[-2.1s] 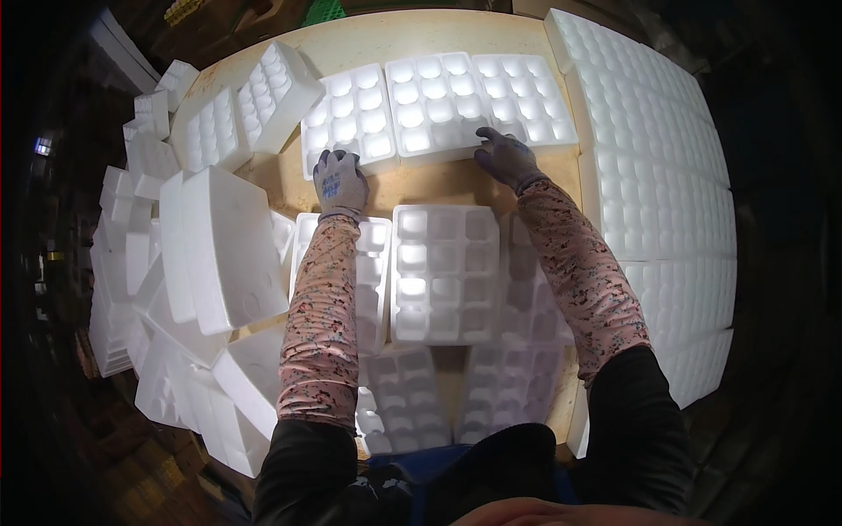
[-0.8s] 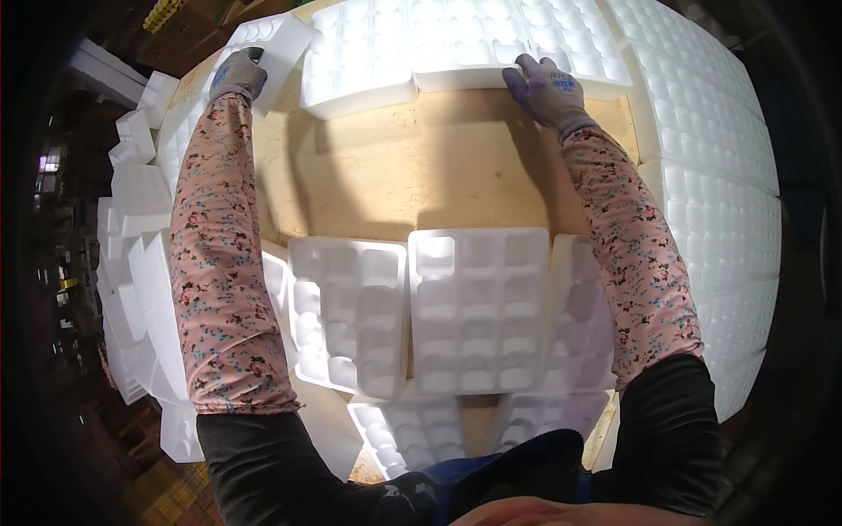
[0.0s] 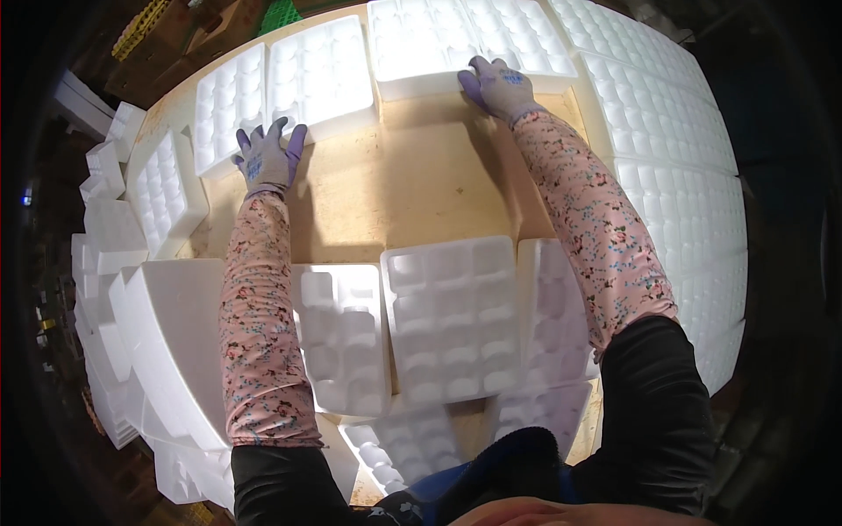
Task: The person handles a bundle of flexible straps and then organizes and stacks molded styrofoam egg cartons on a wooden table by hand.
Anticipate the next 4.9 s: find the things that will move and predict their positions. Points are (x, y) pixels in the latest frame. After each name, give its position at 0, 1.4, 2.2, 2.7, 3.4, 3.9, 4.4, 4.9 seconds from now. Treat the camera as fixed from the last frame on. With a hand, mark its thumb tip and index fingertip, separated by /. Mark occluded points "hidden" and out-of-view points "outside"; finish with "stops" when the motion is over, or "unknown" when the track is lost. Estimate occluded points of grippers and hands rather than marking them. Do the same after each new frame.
white foam egg tray: (320, 76) (333, 29) (330, 7) stops
white foam egg tray: (421, 42) outside stops
white foam egg tray: (516, 37) outside stops
white foam egg tray: (230, 105) (251, 50) stops
white foam egg tray: (339, 338) (339, 338) (330, 292) (325, 111) (329, 101) stops
white foam egg tray: (451, 320) (451, 320) (448, 289) (443, 106) (445, 88) stops
white foam egg tray: (558, 312) (558, 312) (571, 301) (564, 123) (561, 101) stops
white foam egg tray: (401, 447) (401, 447) (401, 447) (401, 447) (408, 414) (441, 226) (456, 246) (456, 246)
white foam egg tray: (539, 414) (539, 414) (539, 414) (542, 272) (541, 247) (569, 226) (579, 244) (579, 244)
white foam egg tray: (289, 451) (289, 451) (289, 451) (289, 451) (289, 451) (289, 451) (289, 451) (394, 437)
left hand: (300, 131)/(277, 122) (306, 57)/(287, 33) (435, 359)/(409, 337) (412, 171)/(390, 148) (457, 412)/(414, 357) (495, 215)/(470, 168) (412, 499)/(374, 522) (375, 491)/(332, 478)
right hand: (460, 72)/(472, 66) (438, 165)/(444, 123) (501, 354)/(501, 332) (493, 165)/(490, 153) (515, 298)/(524, 247) (556, 265)/(549, 230) (469, 401)/(468, 376) (431, 477)/(442, 439)

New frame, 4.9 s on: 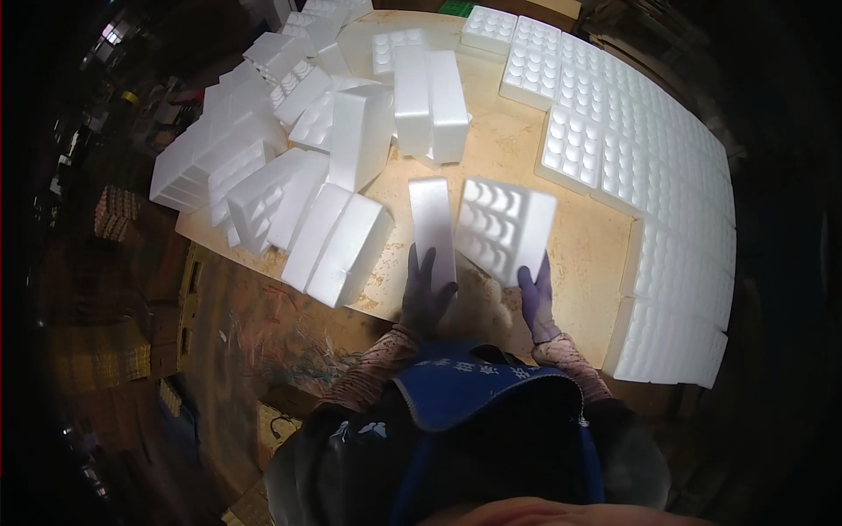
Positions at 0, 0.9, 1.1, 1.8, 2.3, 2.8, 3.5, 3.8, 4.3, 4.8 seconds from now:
white foam egg tray: (504, 230) (541, 295) (543, 289) (586, 288) (599, 257) (614, 242) stops
white foam egg tray: (432, 230) (463, 272) (473, 271) (525, 272) (540, 236) (561, 216) stops
white foam egg tray: (353, 250) (399, 249) (409, 255) (373, 244) (375, 242) (405, 279) (536, 301) (537, 306) (545, 303) (545, 303)
white foam egg tray: hidden hidden hidden (446, 265) (440, 269) (473, 306) (591, 319) (595, 325) (602, 322) (602, 322)
white foam egg tray: (447, 103) (447, 103) (447, 103) (447, 103) (447, 103) (447, 103) (447, 103) (447, 103) (456, 125) (458, 202)
white foam egg tray: (412, 99) (412, 99) (412, 99) (412, 99) (412, 99) (412, 99) (412, 99) (412, 99) (401, 119) (385, 221)
left hand: (455, 285)/(432, 250) (421, 280)/(401, 242) (423, 272)/(401, 240) (342, 248)/(327, 228) (400, 313)/(400, 300) (428, 349)/(431, 340) (556, 357)/(566, 351) (470, 221)/(454, 191) (407, 178)/(403, 168) (377, 289)/(384, 275)
right hand: (521, 268)/(534, 246) (487, 334)/(490, 307) (482, 330)/(491, 324) (539, 328)/(541, 318) (550, 290)/(556, 284) (568, 270)/(579, 255) (585, 328)/(592, 310) (571, 286)/(585, 271) (470, 159)/(489, 156) (457, 256)/(483, 232)

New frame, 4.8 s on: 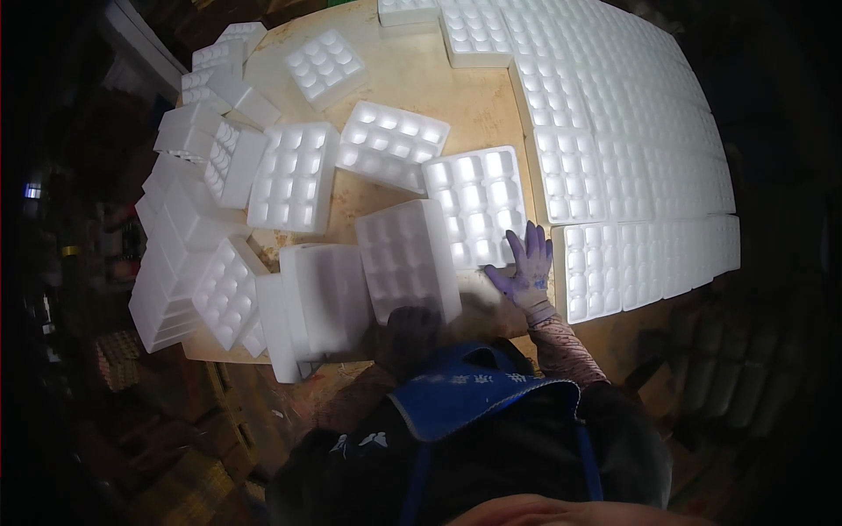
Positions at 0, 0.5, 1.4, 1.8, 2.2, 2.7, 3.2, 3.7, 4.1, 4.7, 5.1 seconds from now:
white foam egg tray: (325, 66) (325, 66) (325, 66) (331, 59) (388, 40) (417, 29) stops
white foam egg tray: (476, 208) (477, 208) (488, 121) (484, 123) (489, 105) (491, 86) stops
white foam egg tray: (408, 260) (408, 271) (412, 275) (412, 275) (412, 275) (412, 275) (402, 268) (480, 203) (487, 178) (499, 178) (499, 178)
white foam egg tray: (392, 145) (392, 145) (411, 150) (406, 149) (422, 118) (425, 95) stops
white foam egg tray: (292, 178) (292, 178) (292, 178) (292, 178) (292, 178) (292, 178) (290, 174) (368, 184) (400, 185) (418, 185) (418, 185)
white foam egg tray: (329, 300) (329, 300) (329, 300) (329, 300) (329, 300) (329, 300) (329, 300) (329, 300) (329, 300) (337, 321) (473, 304)
white foam egg tray: hidden (300, 295) (300, 295) (300, 295) (300, 295) (300, 295) (300, 295) (300, 295) (300, 295) (298, 281) (374, 318)
white foam egg tray: (276, 329) (276, 329) (276, 329) (276, 329) (276, 329) (276, 329) (276, 329) (276, 329) (276, 329) (267, 329) (294, 312)
left hand: (435, 332)/(435, 315) (448, 305)/(439, 303) (400, 147)/(381, 144) (355, 88)/(341, 70) (406, 65)/(402, 62) (430, 52)/(425, 50) (319, 133)/(290, 104) (403, 180)/(369, 139) (454, 174)/(420, 153) (308, 303)/(272, 284) (339, 337)/(314, 307)
right hand: (497, 263)/(516, 230) (478, 269)/(478, 245) (506, 167)/(500, 153) (450, 209)/(445, 185) (448, 171)/(453, 165) (447, 143)/(452, 132) (411, 300)/(400, 268) (483, 231)/(477, 201) (491, 203)/(486, 179) (351, 311)/(350, 265) (509, 353)/(525, 321)

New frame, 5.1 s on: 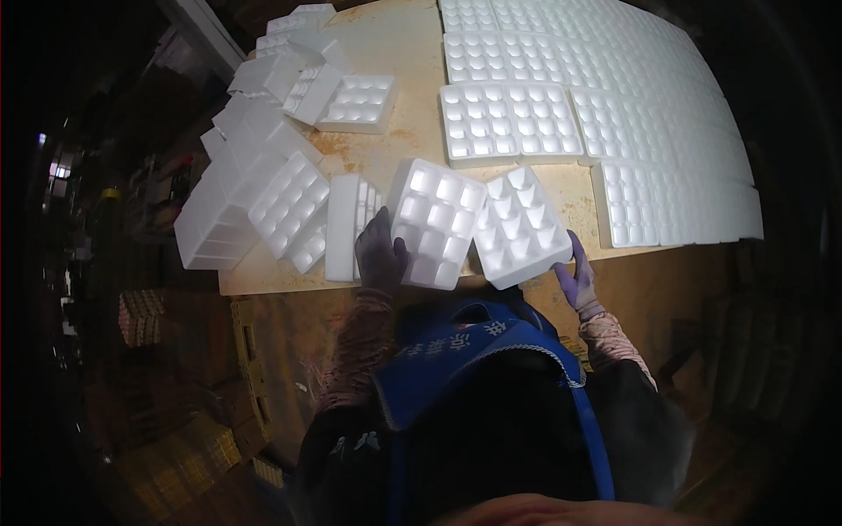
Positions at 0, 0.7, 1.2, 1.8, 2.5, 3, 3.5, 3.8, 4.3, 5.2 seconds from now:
white foam egg tray: (522, 226) (560, 212) (570, 207) (569, 205) (569, 205) (569, 205) hidden hidden hidden hidden
white foam egg tray: (434, 224) (483, 219) (496, 207) (501, 208) (501, 208) (501, 208) hidden hidden hidden hidden
white foam egg tray: (353, 226) (353, 226) (348, 226) (381, 226) (372, 192) (394, 212) (592, 169) (665, 202) (649, 196) (649, 196)
white foam egg tray: (288, 204) (288, 204) (288, 204) (296, 205) (310, 234) (338, 245) (507, 181) (606, 194) (580, 177) (580, 177)
white foam egg tray: (311, 246) (311, 246) (311, 246) (311, 246) (268, 287) (284, 267) (423, 191) (508, 167) (499, 161) (499, 161)
white foam egg tray: hidden hidden (196, 244) (196, 244) (196, 244) (196, 244) (196, 244) (196, 244) (191, 240) (238, 254)
white foam egg tray: hidden hidden hidden (210, 226) (210, 226) (210, 226) (210, 226) (210, 226) (210, 226) (270, 270)
white foam egg tray: hidden hidden hidden (227, 204) (227, 204) (227, 204) (227, 204) (227, 204) (227, 204) (281, 256)
white foam egg tray: hidden hidden hidden (245, 180) (245, 180) (245, 180) (245, 180) (245, 180) (245, 180) (309, 247)
white foam egg tray: hidden hidden hidden (262, 158) (262, 158) (262, 158) (262, 158) (262, 158) (262, 158) (346, 238)
white foam egg tray: hidden hidden hidden (280, 135) (280, 135) (280, 135) (280, 135) (280, 135) (280, 135) (378, 229)
left hand: (399, 240)/(380, 207) (458, 236)/(444, 209) (378, 229)/(357, 196) (313, 242)/(304, 218) (301, 275)/(280, 275) (324, 276)/(300, 262) (460, 212)/(445, 179) (526, 193)/(524, 163) (180, 216)/(163, 235) (240, 275)/(247, 274)
right hand: (559, 267)/(571, 234) (531, 251)/(541, 232) (510, 246)/(517, 222) (391, 261)/(396, 226) (371, 210)/(374, 186) (388, 226)/(392, 204) (593, 159)/(606, 150) (630, 184)/(634, 184) (342, 120)/(351, 98) (394, 208)/(401, 202)

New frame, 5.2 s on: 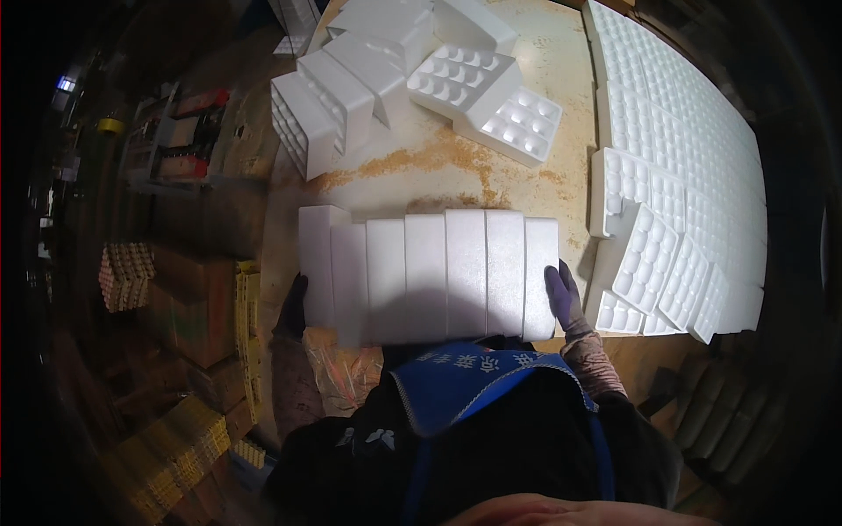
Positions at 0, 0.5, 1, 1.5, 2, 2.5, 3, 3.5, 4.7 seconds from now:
white foam egg tray: (317, 263) (283, 267) (288, 261) stops
white foam egg tray: (349, 283) (340, 255) stops
white foam egg tray: (385, 280) (369, 266) stops
white foam egg tray: (541, 276) (560, 283) (552, 281) stops
white foam egg tray: (517, 124) (517, 124) (525, 128) (565, 135) (519, 154) stops
white foam egg tray: (463, 83) (463, 83) (463, 83) (471, 108) (463, 135) (463, 135) (463, 135) (463, 135) (451, 112)
white foam egg tray: (474, 22) (474, 22) (474, 22) (474, 22) (474, 22) (527, 37) (559, 69) (552, 67) (569, 22)
white foam egg tray: (382, 26) (382, 26) (382, 26) (382, 26) (382, 26) (409, 32) (489, 52) (480, 59) (519, 17)
left hand: (305, 282)/(306, 275) (302, 276)/(281, 264) (457, 139)/(432, 107) (454, 161)/(437, 151) (414, 69)/(396, 37) (438, 55)/(427, 36) (518, 97)/(527, 77) (461, 78)/(441, 66) (459, 77)/(452, 82)
right hand: (551, 270)/(547, 258) (594, 261)/(602, 245) (521, 172)/(522, 165) (545, 174)/(550, 161) (507, 46)/(533, 37) (539, 74)/(552, 66) (535, 97)/(538, 85) (503, 98)/(507, 88) (535, 18)/(545, 11)

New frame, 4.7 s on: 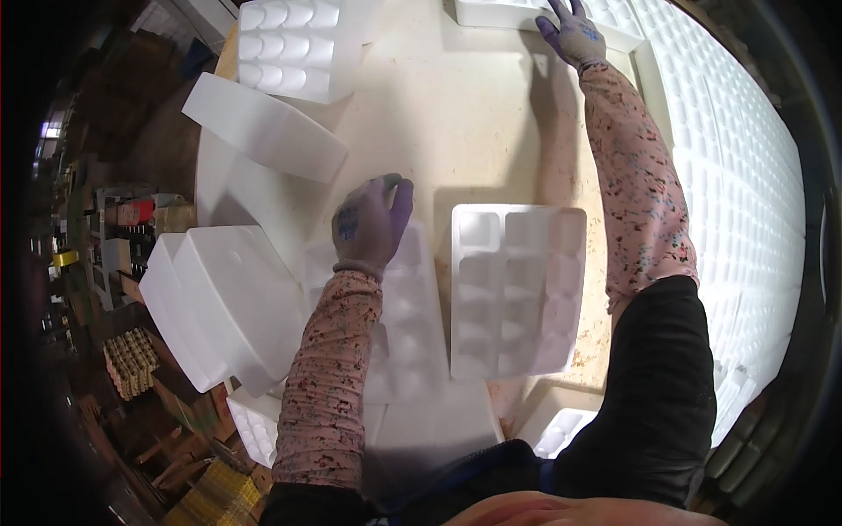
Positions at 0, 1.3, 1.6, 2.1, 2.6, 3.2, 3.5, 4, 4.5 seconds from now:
white foam egg tray: hidden (367, 407) (369, 401) (361, 392) (347, 353) (330, 319) (330, 319) (330, 319) (337, 350)
white foam egg tray: hidden (425, 444) (424, 440) (428, 458) (426, 475) (407, 475) (409, 471) (412, 465) (415, 459)
white foam egg tray: (482, 438) (482, 438) (482, 438) (482, 438) (471, 432) (497, 377) (449, 267) (494, 215) (524, 301)
white foam egg tray: (559, 423) (559, 423) (559, 423) (559, 423) (559, 423) (538, 425) (571, 343) (629, 242) (650, 307)
white foam egg tray: (516, 292) (605, 117) (609, 94) (640, 108) stops
white foam egg tray: (382, 313) (483, 106) (497, 77) (530, 85) stops
white foam egg tray: (595, 18) outside stops
white foam egg tray: (503, 11) outside stops
left hand: (400, 184)/(391, 186) (445, 492)/(428, 454) (442, 482)/(427, 446) (443, 477)/(429, 443) (451, 476)/(443, 452) (525, 433)/(498, 422) (515, 296)/(470, 272) (531, 278)/(521, 232) (343, 455)/(299, 437)
right hand: (532, 14)/outside (529, 167)/(540, 144) (532, 140)/(541, 119) (533, 338)/(568, 284) (500, 491)/(515, 462) (487, 463)/(512, 436) (507, 388)/(540, 349) (557, 319)/(578, 280) (454, 498)/(452, 468)

